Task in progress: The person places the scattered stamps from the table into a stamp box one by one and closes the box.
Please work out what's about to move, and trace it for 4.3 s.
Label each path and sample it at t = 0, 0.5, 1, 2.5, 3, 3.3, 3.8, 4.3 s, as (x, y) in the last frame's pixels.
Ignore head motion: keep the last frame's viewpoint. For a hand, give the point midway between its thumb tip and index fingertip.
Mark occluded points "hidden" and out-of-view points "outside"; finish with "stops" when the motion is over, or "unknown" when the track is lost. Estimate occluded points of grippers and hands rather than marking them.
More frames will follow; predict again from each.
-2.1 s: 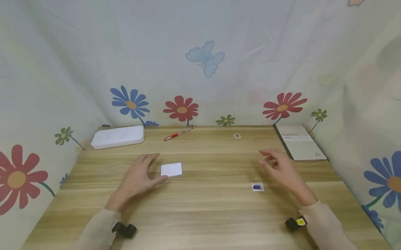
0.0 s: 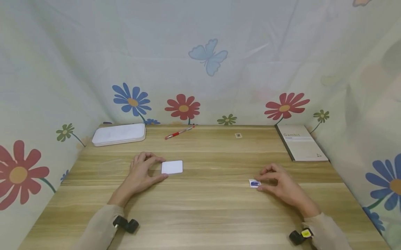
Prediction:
white stamp with blue picture: (255, 183) (258, 184) (256, 170) (222, 152) (207, 150) (197, 154) (185, 157) (176, 161)
right hand: (251, 183) (252, 183) (252, 169) (220, 150) (206, 148) (196, 151) (185, 154) (175, 158)

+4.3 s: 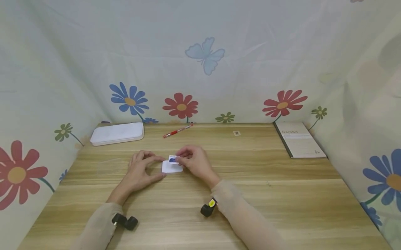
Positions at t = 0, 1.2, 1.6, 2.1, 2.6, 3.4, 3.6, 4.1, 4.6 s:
white stamp with blue picture: (174, 160) (169, 166) stops
right hand: (173, 156) (167, 163) (167, 163) (167, 164) (166, 162) (172, 147) (179, 140) (202, 125) (225, 120)

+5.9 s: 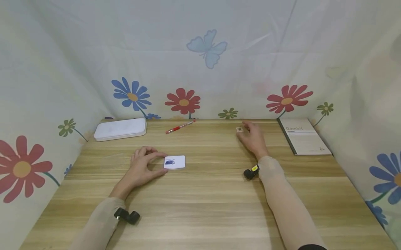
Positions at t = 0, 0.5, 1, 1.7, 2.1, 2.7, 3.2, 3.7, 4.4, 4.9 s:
small tan stamp: (239, 129) (239, 130) (241, 132) (243, 135) (239, 134) (231, 134) (218, 138) (199, 147) (183, 157) (180, 159)
right hand: (236, 128) (235, 130) (236, 131) (239, 133) (236, 130) (228, 132) (215, 135) (196, 144) (181, 155) (179, 157)

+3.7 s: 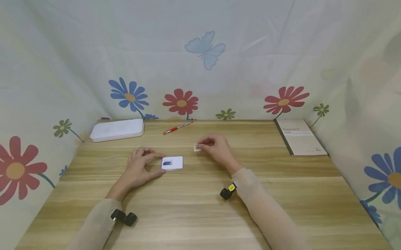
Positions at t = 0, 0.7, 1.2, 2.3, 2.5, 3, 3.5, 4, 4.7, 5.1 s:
small tan stamp: (197, 147) (181, 158) (178, 160) stops
left hand: (162, 163) (162, 162) (162, 162) (162, 162) (162, 162) (162, 162) (162, 162) (162, 162) (161, 161) (143, 153)
right hand: (194, 145) (179, 155) (177, 157) (176, 158) (176, 158) (178, 155) (178, 156) (180, 160) stops

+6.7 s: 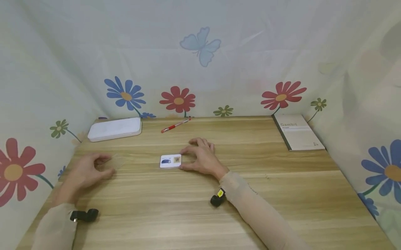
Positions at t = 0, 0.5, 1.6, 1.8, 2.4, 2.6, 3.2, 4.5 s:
clear plastic box lid: (112, 162) (124, 157) (167, 156) (170, 158) stops
left hand: (113, 163) (124, 157) (163, 158) (166, 159) (168, 160) (169, 160) (167, 159) (162, 161)

